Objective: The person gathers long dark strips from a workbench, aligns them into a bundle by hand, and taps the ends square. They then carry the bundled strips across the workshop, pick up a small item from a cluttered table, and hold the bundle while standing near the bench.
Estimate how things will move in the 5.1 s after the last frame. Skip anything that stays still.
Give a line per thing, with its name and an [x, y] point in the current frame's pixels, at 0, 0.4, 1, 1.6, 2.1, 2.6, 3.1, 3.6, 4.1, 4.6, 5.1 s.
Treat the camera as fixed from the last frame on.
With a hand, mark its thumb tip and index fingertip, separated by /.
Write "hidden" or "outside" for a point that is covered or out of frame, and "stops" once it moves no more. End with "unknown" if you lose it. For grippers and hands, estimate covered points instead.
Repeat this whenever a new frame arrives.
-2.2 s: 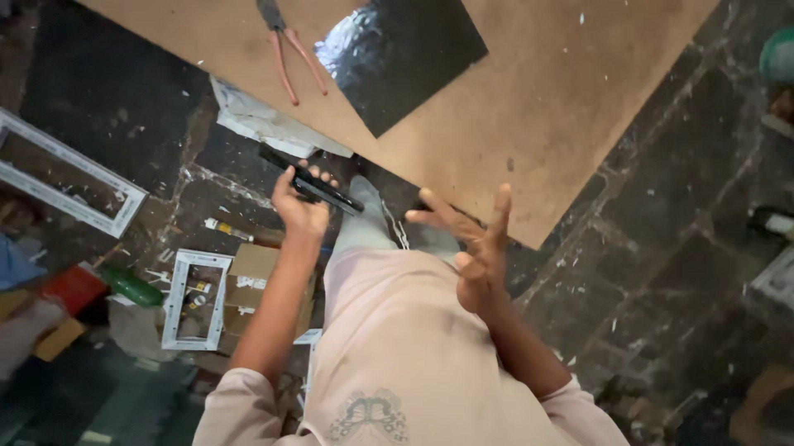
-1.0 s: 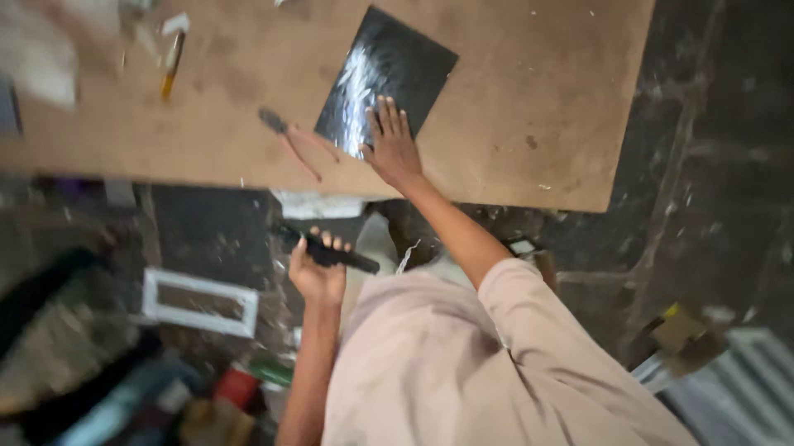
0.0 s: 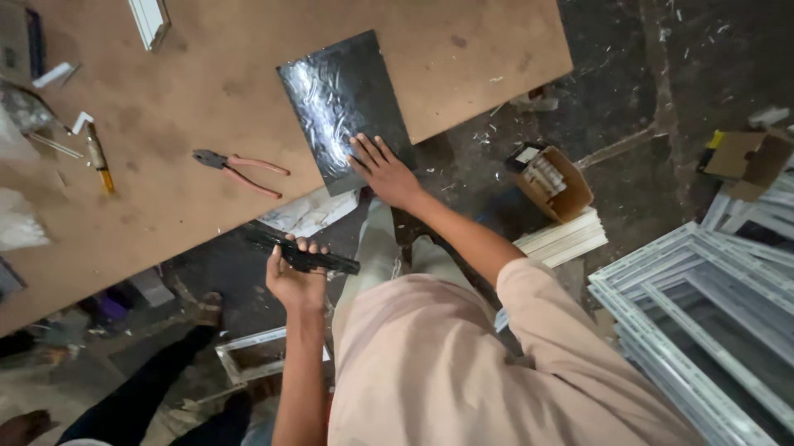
bundle of long dark glass strips: [301, 251] [313, 272] [296, 249] [264, 245] [280, 260] [272, 272] [266, 311] [277, 305] [252, 331] [261, 333] [265, 329]
dark patterned glass sheet: [346, 111] [352, 119] [388, 90] [464, 107] [540, 153] [491, 86] [506, 100] [551, 150] [511, 118] [529, 111] [535, 154]
left hand: [275, 250]/[290, 240] [288, 271]/[300, 259] [281, 248]/[295, 237] [251, 242]/[267, 232] [266, 255]/[282, 245] [255, 268]/[270, 259] [249, 309]/[262, 298] [261, 295]/[278, 290] [236, 325]/[254, 315] [247, 326]/[265, 317] [253, 321]/[270, 313]
right hand: [364, 183]/[343, 149] [367, 172]/[348, 149] [414, 111]/[384, 102] [518, 122]/[469, 117] [581, 171]/[541, 162] [532, 101]/[503, 91] [544, 121]/[517, 112] [561, 158]/[542, 144] [510, 125]/[509, 113] [518, 104]/[521, 82] [544, 167]/[537, 146]

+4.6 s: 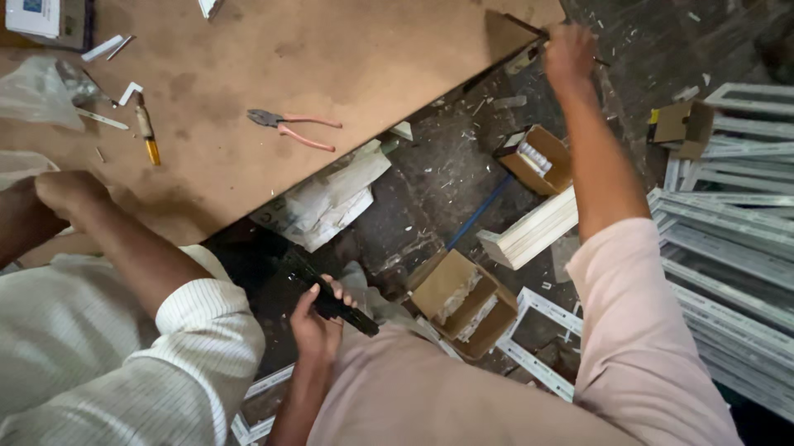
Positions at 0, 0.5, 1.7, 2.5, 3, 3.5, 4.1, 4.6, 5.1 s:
bundle of long dark glass strips: [328, 295] [331, 290] [344, 262] [289, 284] [300, 263] [340, 250] [331, 268] [321, 264] [321, 260]
dark patterned glass sheet: [548, 37] [556, 80] [427, 111] [290, 77] [303, 37] stops
left hand: [313, 288]/[328, 279] [319, 282]/[334, 273] [332, 249]/[346, 245] [274, 273]/[287, 264] [284, 250]/[299, 244] [326, 234]/[341, 231] [324, 258]/[338, 257] [311, 254]/[327, 251] [305, 241]/[319, 239]
right hand: [542, 28]/[543, 7] [569, 84]/[559, 68] [457, 132]/[467, 116] [316, 64]/[322, 69] [351, 106]/[344, 86] [467, 226]/[490, 154] [440, 304]/[451, 252] [381, 337]/[399, 285] [403, 336]/[410, 279]

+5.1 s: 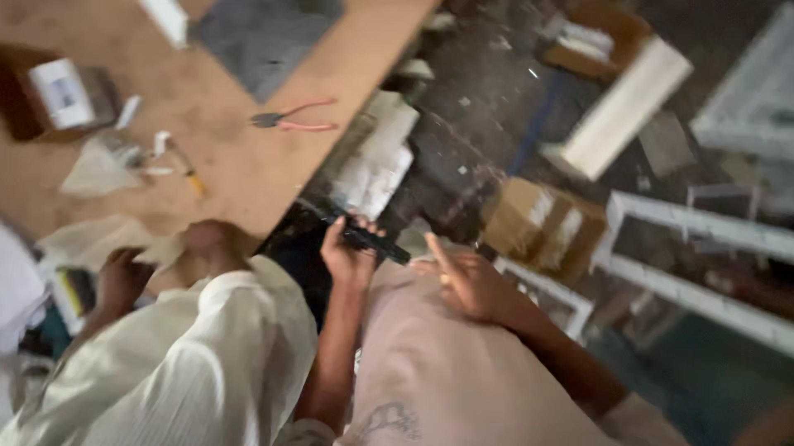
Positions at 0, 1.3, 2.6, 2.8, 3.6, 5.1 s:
bundle of long dark glass strips: [360, 232] [345, 213] outside outside outside [93, 434]
left hand: [339, 219]/[352, 213] [335, 205]/[343, 199] outside outside outside [83, 441]/[84, 414]
right hand: [448, 285]/[432, 231] [388, 114]/[366, 103] [240, 425]/[255, 405] outside [113, 403]/[111, 384] [38, 234]/[17, 209]

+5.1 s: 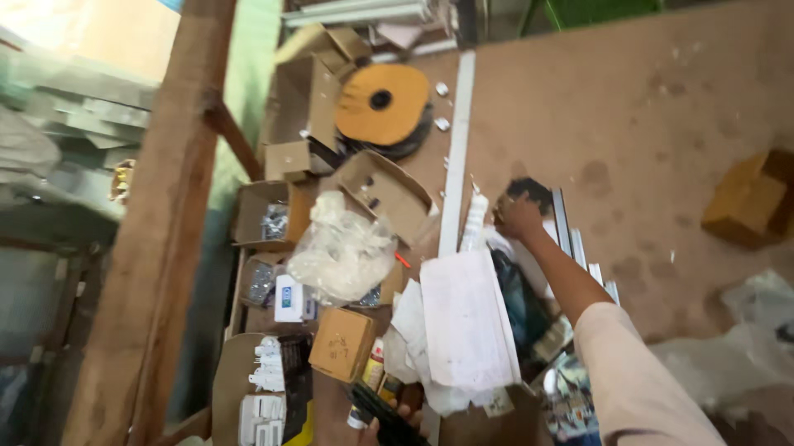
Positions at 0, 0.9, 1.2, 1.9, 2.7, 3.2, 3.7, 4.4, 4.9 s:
bundle of long dark glass strips: [387, 419] outside outside outside outside outside outside outside outside
wide paintbrush with black bristles: [521, 201] outside outside outside outside outside outside outside outside
left hand: [374, 413]/[394, 390] outside outside outside outside outside outside outside outside
right hand: [495, 222]/[504, 197] outside outside outside outside outside outside outside outside

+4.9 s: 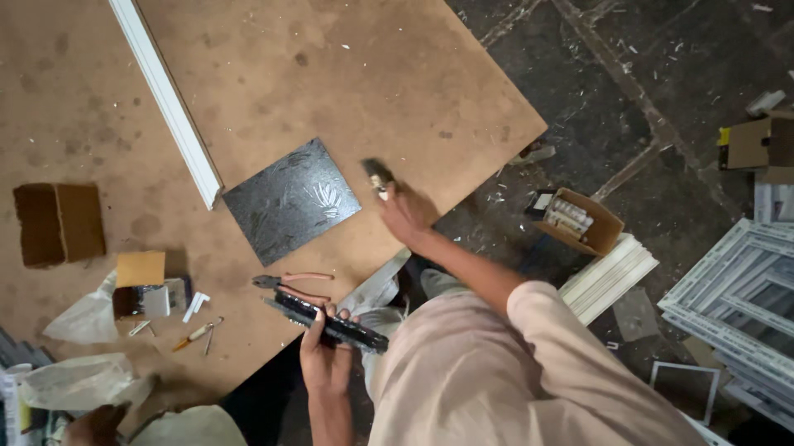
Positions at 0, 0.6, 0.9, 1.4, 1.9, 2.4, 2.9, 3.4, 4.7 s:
bundle of long dark glass strips: [328, 322] [326, 331] [314, 337] [316, 329] [316, 363] [320, 362] [324, 370] [314, 314] [320, 315]
wide paintbrush with black bristles: [378, 178] [416, 147] [524, 119] [396, 164] [493, 71] [385, 119] [561, 69] [493, 159] [420, 168]
left hand: [289, 322]/[292, 311] [270, 319]/[274, 307] [243, 321]/[246, 309] [304, 324]/[308, 313] [304, 359]/[302, 349] [310, 358]/[310, 348] [193, 337]/[200, 321] [261, 304]/[274, 286] [224, 288]/[223, 274]
right hand: [385, 193]/[403, 184] [431, 168]/[438, 163] [512, 133]/[520, 126] [405, 189]/[414, 186] [486, 98]/[488, 95] [400, 143]/[404, 142] [549, 84]/[555, 87] [498, 188]/[502, 189] [457, 190]/[449, 180]

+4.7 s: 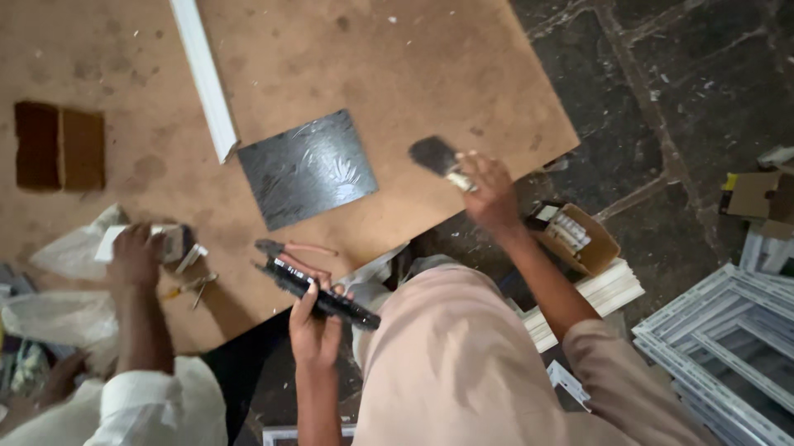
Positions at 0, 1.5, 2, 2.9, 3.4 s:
bundle of long dark glass strips: [319, 291] [358, 409] outside outside outside
wide paintbrush with black bristles: [445, 162] [305, 164] [305, 164] [305, 164] hidden
left hand: [228, 248]/[228, 234] [350, 407]/[346, 393] outside outside outside
right hand: [475, 191]/[469, 179] [369, 346]/[343, 333] [370, 410]/[340, 374] outside outside

